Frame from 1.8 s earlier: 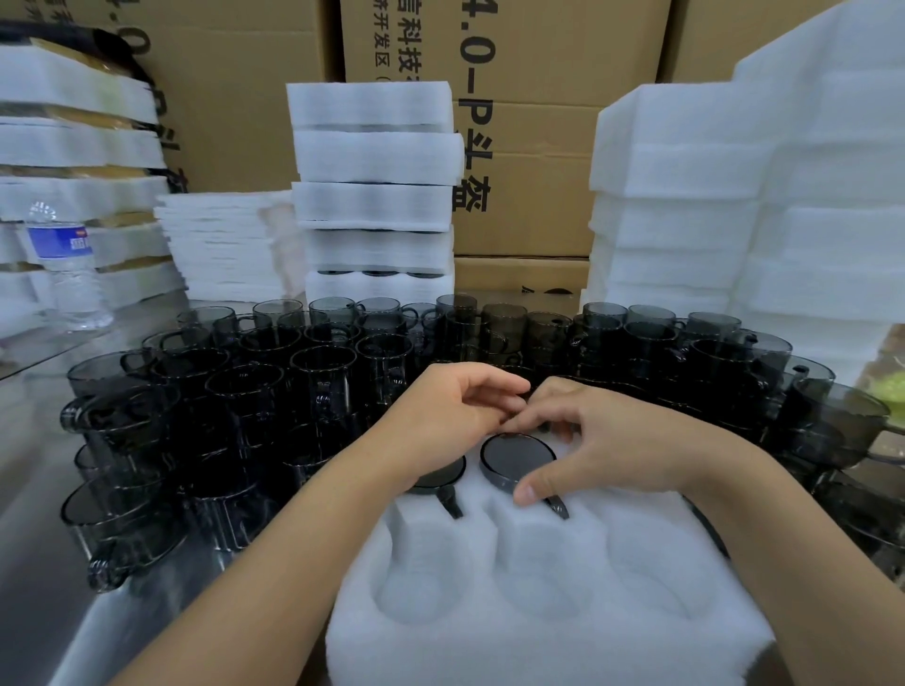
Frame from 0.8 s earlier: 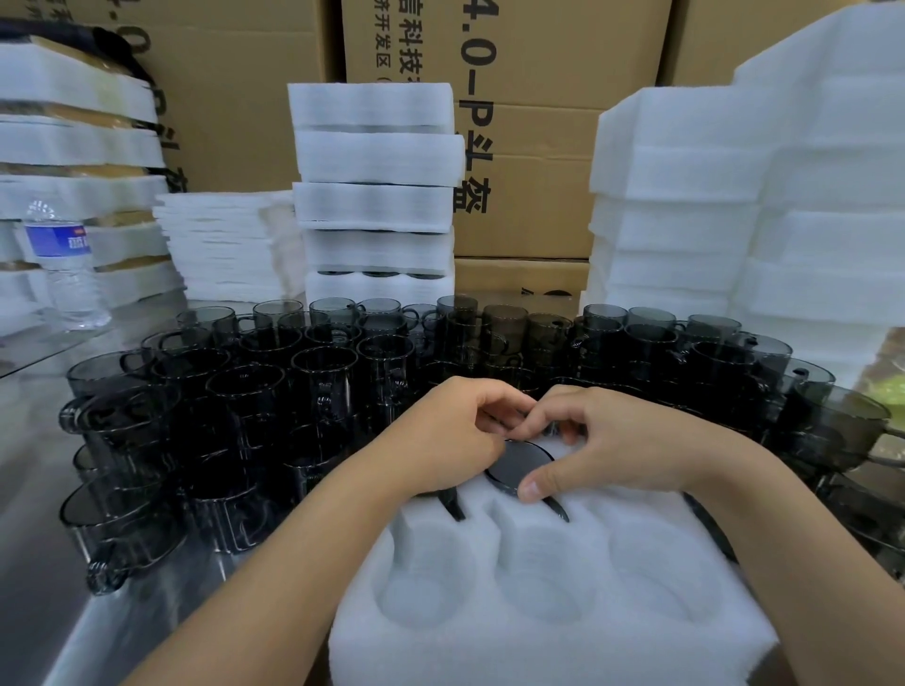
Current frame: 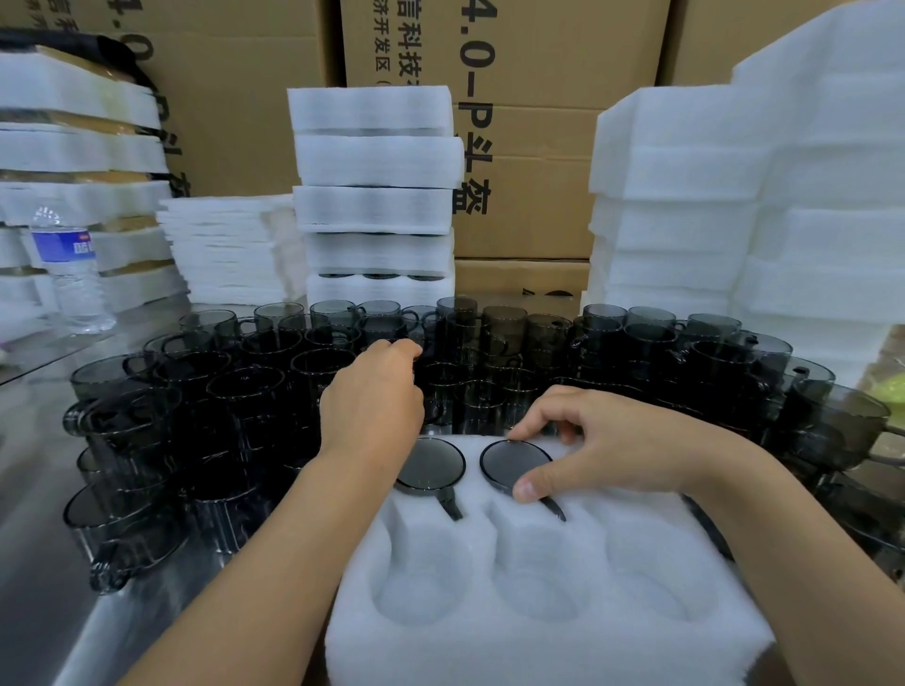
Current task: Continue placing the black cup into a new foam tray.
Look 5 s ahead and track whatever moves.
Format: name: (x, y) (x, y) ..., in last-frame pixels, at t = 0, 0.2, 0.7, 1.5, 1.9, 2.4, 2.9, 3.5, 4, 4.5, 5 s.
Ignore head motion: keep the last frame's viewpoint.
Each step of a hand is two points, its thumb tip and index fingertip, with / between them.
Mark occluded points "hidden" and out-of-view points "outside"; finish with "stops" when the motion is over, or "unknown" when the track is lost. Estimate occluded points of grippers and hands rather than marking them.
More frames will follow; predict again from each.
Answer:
smoky black glass cup: (444, 360) (459, 358) (500, 352) (497, 363) (507, 364) (540, 373) (561, 362) (607, 448) (603, 455) (607, 478) (608, 478)
left hand: (395, 375)/(411, 331) (422, 358)/(443, 319) (482, 390)/(505, 377) (508, 402)/(500, 321) (506, 402)/(502, 323) (523, 430)/(531, 324) (549, 454)/(539, 331) (524, 417)/(535, 367) (526, 418)/(534, 383) (514, 414)/(524, 409) (413, 355)/(399, 328)
right hand: (509, 496)/(502, 447) (502, 484)/(501, 444) (525, 340)/(511, 360) (521, 349)/(513, 340) (503, 375)/(507, 331) (517, 368)/(524, 307) (530, 386)/(539, 320) (623, 464)/(563, 418) (539, 384)/(526, 394) (514, 419)/(532, 443) (518, 417)/(563, 452)

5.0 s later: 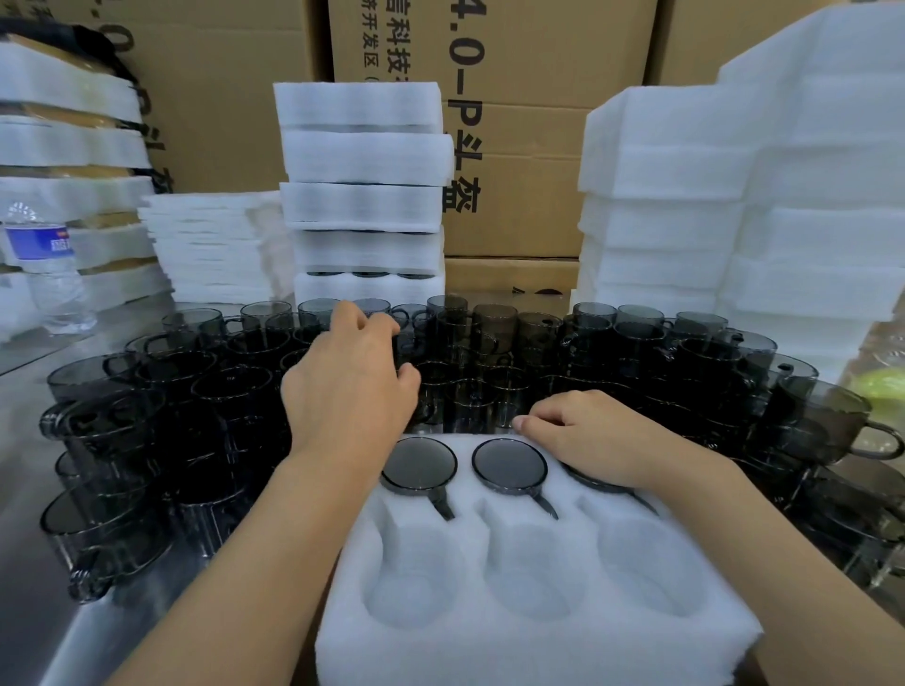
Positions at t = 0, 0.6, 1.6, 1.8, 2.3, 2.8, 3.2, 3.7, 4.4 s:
smoky black glass cup: (294, 371) hidden (503, 390) (518, 381) (531, 373) (539, 367) (534, 361) (508, 384) (383, 505)
left hand: (403, 354)/(389, 326) (335, 373)/(336, 341) (488, 387)/(507, 374) (499, 399)/(516, 378) (512, 407)/(530, 360) (530, 406)/(492, 386) (522, 398)/(484, 400) (503, 362)/(461, 390) (486, 392)/(472, 451)
right hand: (509, 415)/(555, 450) (508, 414)/(557, 449) (507, 414)/(523, 431) (498, 425)/(500, 339) (501, 424)/(524, 356) (505, 410)/(544, 335) (510, 399)/(535, 319) (505, 418)/(487, 315) (441, 545)/(448, 527)

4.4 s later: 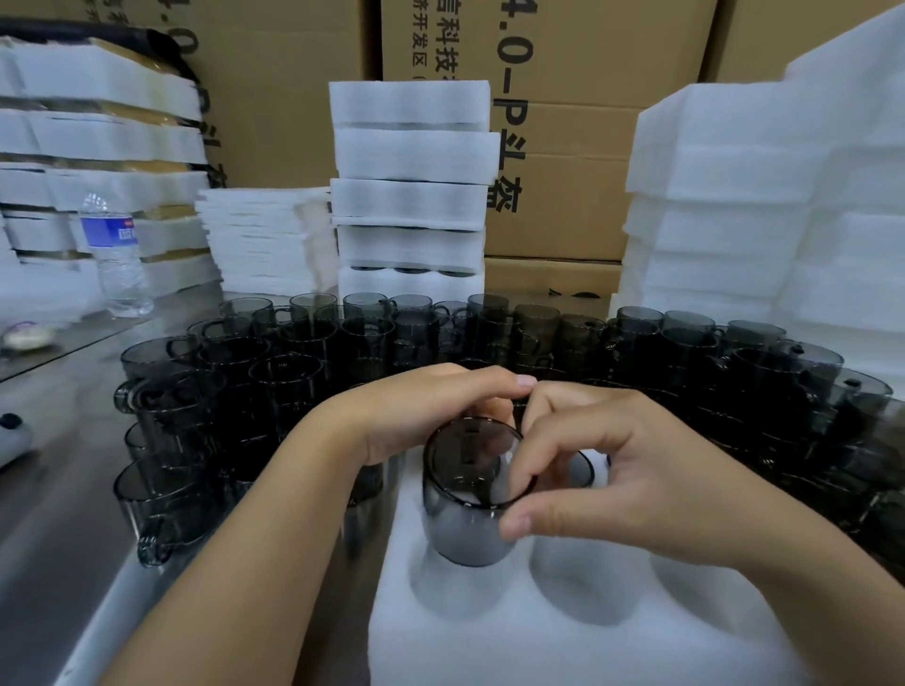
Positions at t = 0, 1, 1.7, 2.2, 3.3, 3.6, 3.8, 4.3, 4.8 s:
smoky black glass cup: (474, 489) (461, 538) (457, 545) (453, 550) (454, 551) (452, 555) (451, 553) (454, 556) (456, 563)
left hand: (541, 390)/(521, 449) (433, 543)/(518, 448) (463, 565)/(538, 476) (476, 572)/(544, 460) (417, 494)/(491, 429) (420, 500)/(489, 430) (418, 500)/(486, 434) (421, 503)/(485, 435) (430, 517)/(502, 438)
right hand: (499, 538)/(506, 521) (501, 554)/(444, 482) (492, 590)/(430, 482) (483, 603)/(429, 491) (480, 588)/(416, 488) (476, 593)/(416, 487) (473, 594)/(417, 490) (474, 553)/(425, 492) (469, 556)/(425, 510)

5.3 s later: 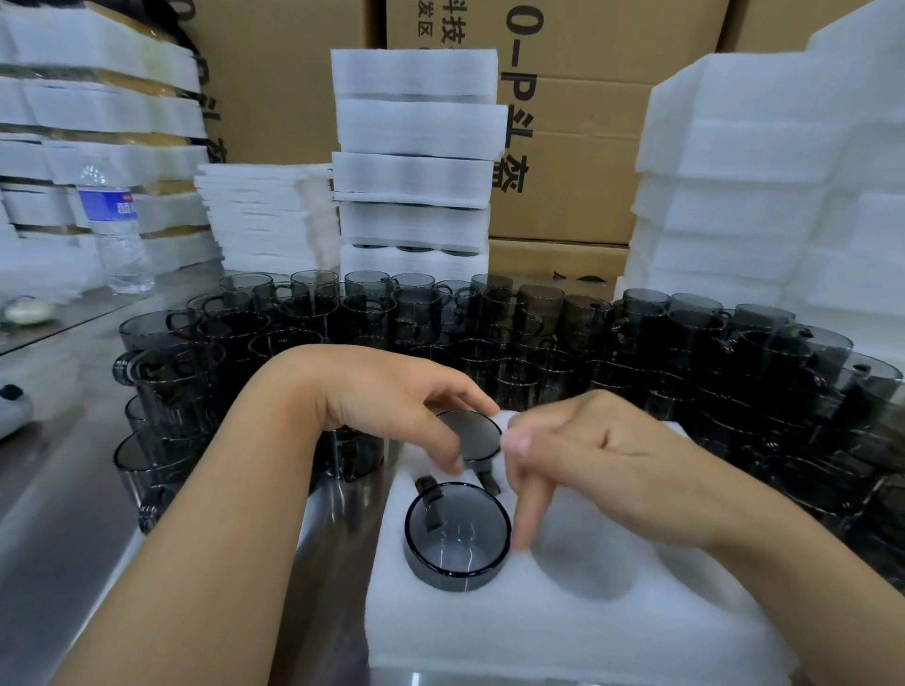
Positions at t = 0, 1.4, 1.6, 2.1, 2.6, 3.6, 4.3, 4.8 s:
smoky black glass cup: hidden hidden hidden hidden (735, 449) (578, 343) (579, 347) (577, 354)
left hand: (465, 480)/(510, 422) (578, 438)/(581, 416) (578, 438)/(584, 416) (573, 439)/(584, 416) (575, 438)/(583, 418) (591, 415)/(564, 309) (587, 400)/(563, 311) (589, 398)/(587, 308)
right hand: (492, 433)/(498, 533) (645, 395)/(663, 404) (630, 390)/(630, 374) (760, 438)/(722, 423) (717, 477)/(719, 434) (598, 357)/(611, 368) (592, 328)/(578, 304) (552, 374)/(560, 304)

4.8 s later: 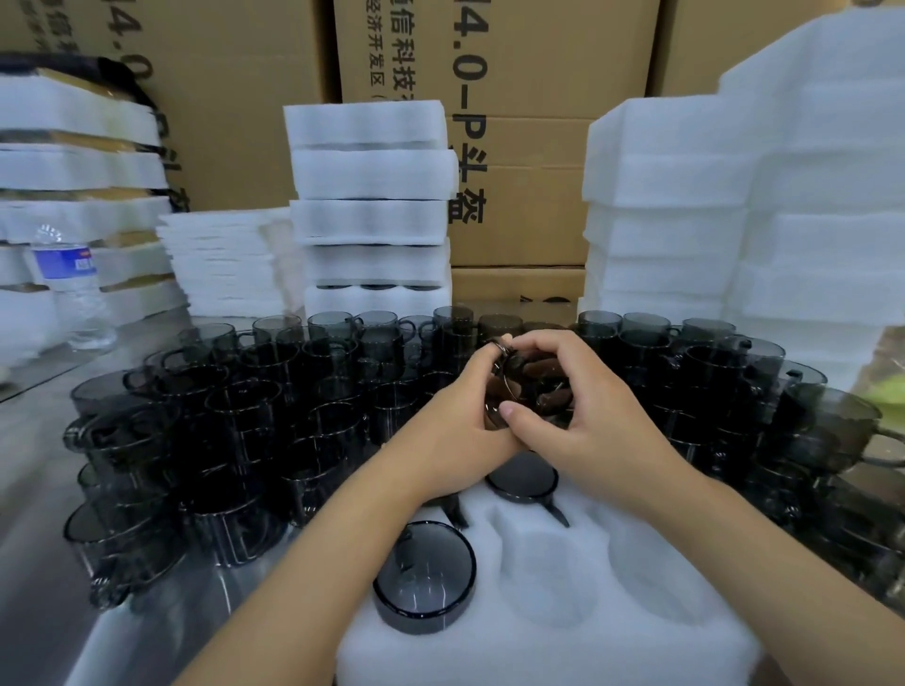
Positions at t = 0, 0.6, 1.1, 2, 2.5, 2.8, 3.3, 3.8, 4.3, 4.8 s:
smoky black glass cup: (527, 385) (535, 375) (531, 387) (566, 523) (571, 545) (569, 551) (567, 560) stops
left hand: (539, 428)/(533, 341) (546, 427)/(531, 334) (500, 430)/(540, 360) (505, 415)/(544, 381) (509, 412)/(546, 384) stops
right hand: (502, 407)/(504, 341) (531, 413)/(534, 324) (533, 436)/(537, 339) (571, 518)/(526, 467) (587, 617)/(533, 506) (592, 621)/(518, 508) (576, 613)/(521, 522) (571, 395)/(569, 393) (728, 384)/(732, 367) (710, 375)/(712, 362)

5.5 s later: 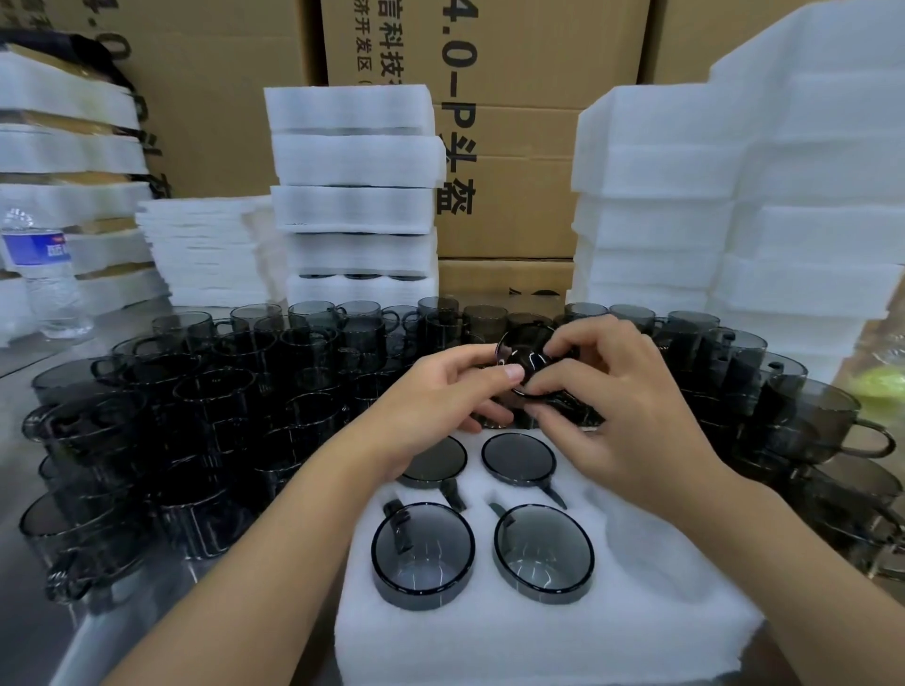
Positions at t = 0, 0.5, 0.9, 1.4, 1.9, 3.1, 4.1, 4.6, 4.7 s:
smoky black glass cup: (537, 364) (526, 360) (489, 384) (532, 382) (543, 385) (672, 531) (660, 550) stops
left hand: (520, 369)/(532, 356) (512, 378)/(516, 331) (516, 388)/(519, 333) (528, 377)/(553, 355) (534, 413)/(539, 359) (505, 354)/(547, 368) (510, 359)/(552, 371) (527, 373)/(554, 374) (530, 386)/(553, 376)
right hand: (534, 396)/(531, 385) (535, 398)/(557, 334) (537, 378)/(547, 356) (495, 440)/(514, 353) (509, 439)/(551, 339) (727, 590)/(603, 490) (695, 597)/(614, 518) (708, 615)/(607, 524) (706, 618)/(607, 523)

